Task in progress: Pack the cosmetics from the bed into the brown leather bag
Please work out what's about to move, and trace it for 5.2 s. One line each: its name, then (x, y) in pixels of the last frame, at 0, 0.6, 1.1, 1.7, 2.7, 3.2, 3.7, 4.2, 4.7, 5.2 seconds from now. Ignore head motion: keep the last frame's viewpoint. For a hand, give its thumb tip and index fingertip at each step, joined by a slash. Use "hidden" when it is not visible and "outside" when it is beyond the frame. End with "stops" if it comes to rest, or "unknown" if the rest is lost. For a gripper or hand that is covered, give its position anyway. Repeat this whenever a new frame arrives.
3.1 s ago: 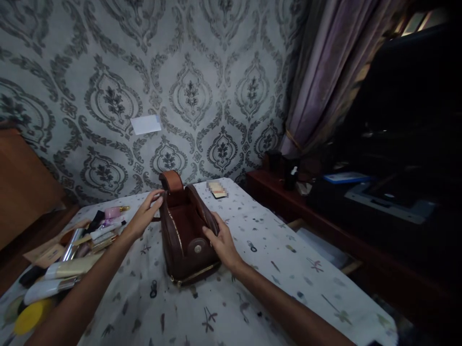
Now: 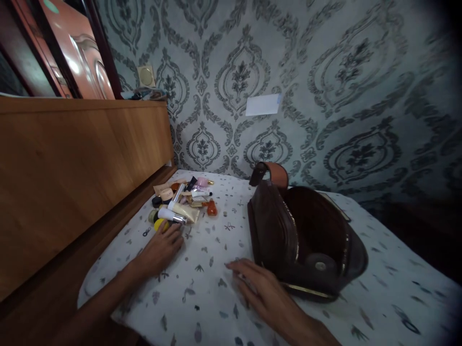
wide cream tube: (185, 211) (185, 211) (185, 211) (185, 211) (185, 211) (185, 211) (185, 211) (185, 211) (185, 211) (194, 206)
small white tube with black cap: (203, 193) (203, 193) (203, 193) (202, 206) (211, 229) stops
white bottle with silver cap: (170, 215) (170, 215) (170, 215) (170, 215) (170, 215) (170, 215) (173, 215) (170, 209) (186, 225) (185, 227)
left hand: (178, 246)/(182, 244) (188, 196)/(199, 190) (192, 195)/(199, 193) (186, 207)/(196, 202) (186, 196)/(188, 196) (158, 209)/(162, 208) (177, 219)/(175, 216) (171, 206)/(172, 205) (189, 226)/(188, 221) (179, 212)/(181, 215)
right hand: (239, 278)/(225, 267) (210, 214)/(207, 205) (212, 215)/(208, 208) (213, 212)/(214, 210) (217, 209)/(221, 207) (217, 209)/(220, 205) (218, 210)/(220, 206) (216, 210)/(217, 209) (211, 211)/(211, 207) (202, 214)/(199, 217)

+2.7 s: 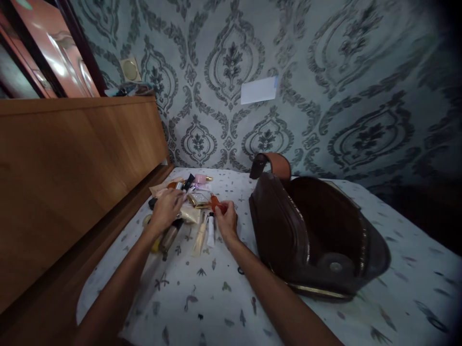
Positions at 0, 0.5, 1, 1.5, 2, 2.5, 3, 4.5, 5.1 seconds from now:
wide cream tube: (190, 213) (190, 213) (190, 213) (190, 213) (190, 213) (191, 207) (201, 206) (227, 197) hidden
white bottle with silver cap: (168, 219) (168, 219) (170, 218) (166, 213) (184, 228) stops
left hand: (182, 197)/(184, 197) (153, 214)/(158, 211) (174, 222)/(172, 219) (166, 210)/(167, 208) (186, 229)/(186, 223) (175, 216)/(178, 219) (182, 212)/(182, 210) (210, 196)/(211, 188) (188, 189)/(208, 195)
right hand: (217, 208)/(220, 205) (217, 208)/(220, 204) (218, 208)/(220, 204) (216, 209)/(216, 207) (210, 210)/(209, 207) (201, 214)/(198, 218) (215, 205)/(212, 213) (228, 200)/(228, 206) (218, 199)/(211, 191)

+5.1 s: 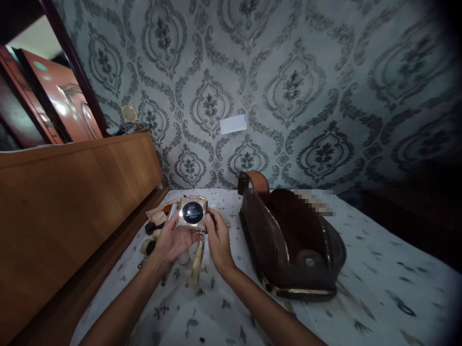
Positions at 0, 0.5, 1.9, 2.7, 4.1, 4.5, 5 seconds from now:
square gold compact: (192, 212) (211, 231) (325, 211) (291, 233) (319, 220) (311, 209) (288, 194)
left hand: (182, 208)/(198, 212) (197, 225)/(215, 220) (288, 252)/(293, 237) (278, 249)/(272, 240) (281, 253)/(286, 239) (281, 255)/(284, 240) (279, 255)/(282, 241)
right hand: (206, 214)/(201, 209) (223, 223)/(216, 225) (334, 209)/(320, 207) (296, 244)/(303, 214) (316, 217)/(310, 212) (313, 201)/(307, 202) (278, 201)/(285, 196)

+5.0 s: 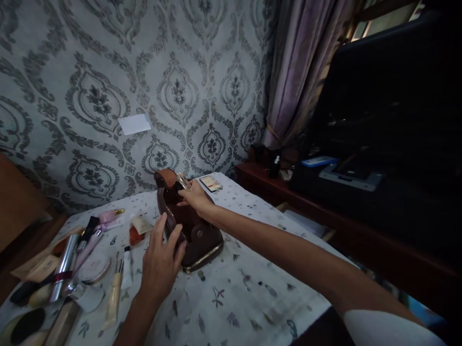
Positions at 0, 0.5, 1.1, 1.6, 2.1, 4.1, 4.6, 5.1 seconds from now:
square gold compact: (182, 185) (178, 193) hidden hidden hidden (181, 206) stops
right hand: (179, 193)/(183, 187) (174, 199)/(177, 196) unknown

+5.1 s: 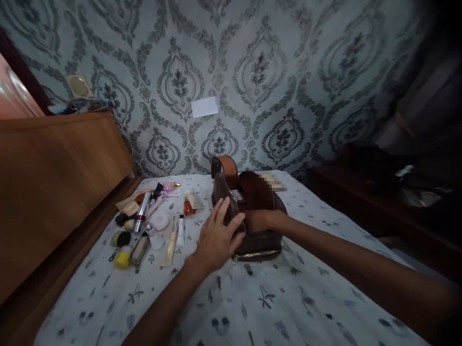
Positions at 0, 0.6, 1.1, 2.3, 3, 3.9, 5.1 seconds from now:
orange bottle with gold cap: (188, 208) (188, 208) (188, 208) (185, 210) (187, 211) (184, 211) (181, 214)
left hand: (239, 231)/(243, 215) (191, 239)/(195, 228) (185, 243)/(186, 233) (183, 245)/(186, 238) (175, 244)/(180, 233) (170, 245)/(177, 234) (174, 231)/(175, 220)
right hand: (245, 223)/(242, 224) (221, 235)/(213, 230) (187, 226)/(184, 218) (183, 215)/(183, 207) (163, 224)/(160, 216) (159, 210)/(160, 205) (188, 211)/(186, 214)

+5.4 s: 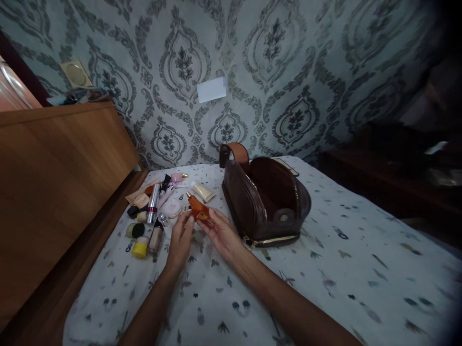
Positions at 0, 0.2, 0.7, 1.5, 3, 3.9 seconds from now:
orange bottle with gold cap: (198, 208) (201, 210) (203, 216) (213, 206) (253, 209) (281, 176)
left hand: (194, 215)/(196, 210) (194, 214)/(198, 212) (196, 204)/(199, 208) (207, 193)/(208, 197) (254, 198)/(246, 190) (267, 210)/(272, 197)
right hand: (210, 210)/(207, 208) (210, 212)/(207, 208) (213, 209)/(208, 214) (224, 200)/(218, 205) (240, 188)/(248, 196) (276, 159)/(281, 164)

